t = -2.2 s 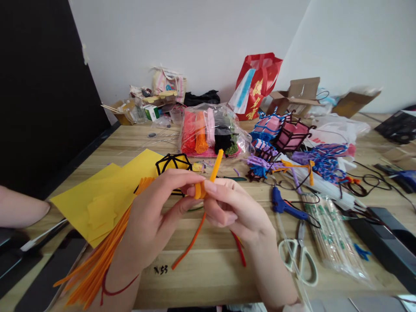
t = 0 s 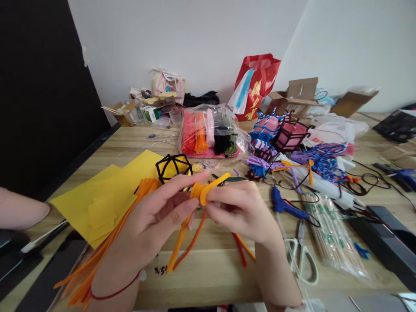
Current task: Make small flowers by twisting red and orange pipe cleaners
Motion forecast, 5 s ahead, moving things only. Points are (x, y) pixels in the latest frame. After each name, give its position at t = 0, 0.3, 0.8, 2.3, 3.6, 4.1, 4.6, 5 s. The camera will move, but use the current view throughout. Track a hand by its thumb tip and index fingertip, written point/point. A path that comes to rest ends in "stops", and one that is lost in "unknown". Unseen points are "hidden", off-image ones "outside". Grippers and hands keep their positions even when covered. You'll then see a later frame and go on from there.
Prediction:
orange pipe cleaner: (200, 194) (208, 183) (205, 183) (201, 193) (196, 195) (199, 193) (196, 199) (192, 201)
left hand: (200, 199)/(211, 176) (204, 218)/(205, 173) (204, 208)/(203, 173) (205, 205)/(203, 178) (195, 200)/(207, 180) (192, 207)/(211, 173) (199, 205)/(211, 187) (199, 206)/(202, 191)
right hand: (202, 202)/(201, 218) (197, 189)/(195, 197) (194, 194)/(196, 209) (208, 184)/(212, 220) (197, 190)/(198, 219) (202, 182)/(217, 216) (207, 178)/(212, 235) (218, 189)/(183, 223)

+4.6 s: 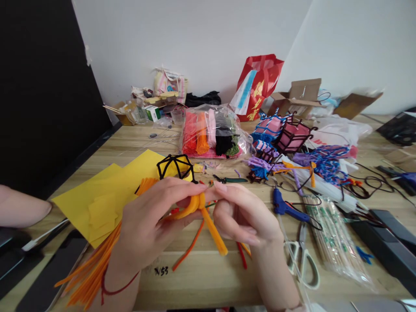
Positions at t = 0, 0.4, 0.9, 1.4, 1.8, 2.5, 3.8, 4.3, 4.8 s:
orange pipe cleaner: (198, 202) (194, 203) (200, 194) (201, 195) (203, 192) (201, 184) (204, 193) (211, 192) (212, 193)
left hand: (201, 207)/(213, 190) (201, 208)/(204, 194) (198, 203)/(208, 178) (188, 199)/(209, 178) (199, 204)/(201, 171) (198, 195)/(203, 178) (191, 196)/(202, 185) (192, 209)/(215, 196) (198, 198)/(203, 183)
right hand: (210, 180)/(214, 238) (220, 192)/(184, 226) (207, 183)/(220, 224) (204, 188)/(230, 222) (206, 184)/(239, 218) (199, 190)/(206, 217) (191, 211)/(188, 217) (207, 192)/(233, 221) (208, 203)/(209, 219)

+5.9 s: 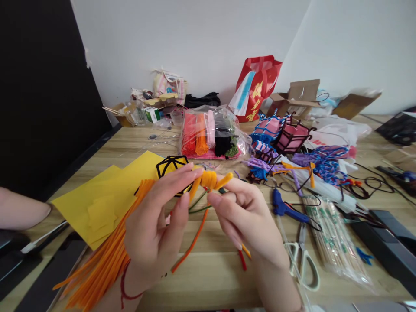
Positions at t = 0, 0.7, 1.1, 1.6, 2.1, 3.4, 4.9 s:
orange pipe cleaner: (209, 180) (204, 189) (208, 189) (202, 202) (198, 187) (193, 194) (192, 191)
left hand: (187, 199)/(197, 176) (200, 202)/(201, 186) (199, 199)/(201, 180) (201, 213)/(191, 171) (187, 189)/(186, 175) (193, 197)/(198, 186) (195, 203)/(197, 174)
right hand: (202, 192)/(185, 189) (201, 192)/(205, 215) (192, 200)/(196, 214) (208, 204)/(208, 215) (204, 200)/(196, 205) (197, 207)/(185, 220) (197, 203)/(190, 224)

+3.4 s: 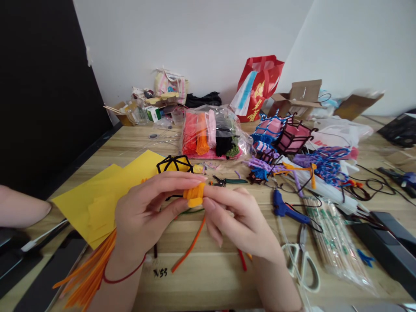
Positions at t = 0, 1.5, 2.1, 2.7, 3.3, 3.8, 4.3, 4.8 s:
orange pipe cleaner: (195, 194) (193, 191) (186, 183) (194, 183) (196, 185) (198, 180) (200, 182) (200, 185)
left hand: (194, 197)/(200, 186) (197, 203)/(200, 174) (190, 194)/(185, 168) (192, 191)/(198, 166) (188, 195)/(202, 170) (191, 188)/(183, 175) (189, 190)/(198, 188) (190, 192)/(196, 190)
right hand: (199, 207)/(186, 220) (199, 203)/(191, 224) (197, 198)/(202, 186) (199, 193)/(197, 182) (201, 196)/(203, 184) (203, 192)/(203, 186) (199, 197)/(212, 171) (200, 199)/(192, 177)

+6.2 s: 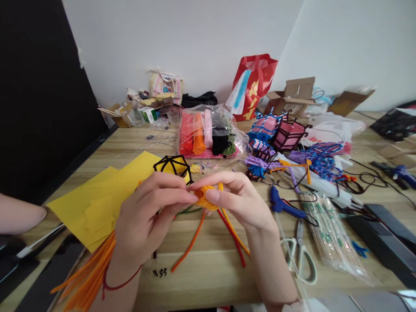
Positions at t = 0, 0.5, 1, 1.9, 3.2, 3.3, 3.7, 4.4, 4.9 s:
orange pipe cleaner: (207, 197) (199, 175) (200, 187) (204, 197) (195, 185) (196, 186) (198, 185) (198, 191) (197, 190)
left hand: (183, 195)/(198, 198) (189, 185)/(191, 187) (192, 192)/(196, 197) (191, 203)/(196, 200) (180, 193)/(193, 191) (184, 193)/(193, 191) (178, 195)/(193, 192) (178, 209)/(199, 206) (187, 203)/(198, 206)
right hand: (200, 197)/(188, 190) (194, 201)/(209, 159) (201, 195)/(188, 183) (197, 207)/(197, 196) (203, 193)/(197, 178) (203, 192)/(205, 176) (202, 189)/(212, 169) (202, 187)/(212, 181) (199, 193)/(208, 186)

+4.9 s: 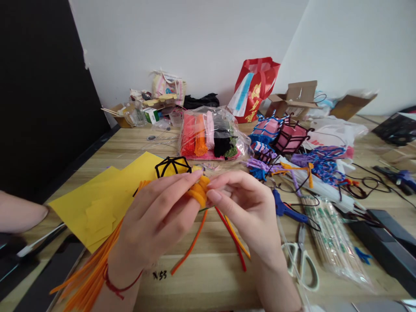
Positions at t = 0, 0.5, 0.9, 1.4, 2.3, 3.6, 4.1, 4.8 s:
orange pipe cleaner: (200, 192) (208, 197) (207, 210) (212, 204) (210, 206) (201, 224) (203, 227) (202, 209)
right hand: (203, 196)/(212, 188) (202, 213)/(214, 175) (206, 222)/(209, 182) (207, 220)/(210, 187) (202, 218)/(214, 195) (202, 242)/(214, 214) (206, 240)/(210, 215) (196, 228)/(214, 197)

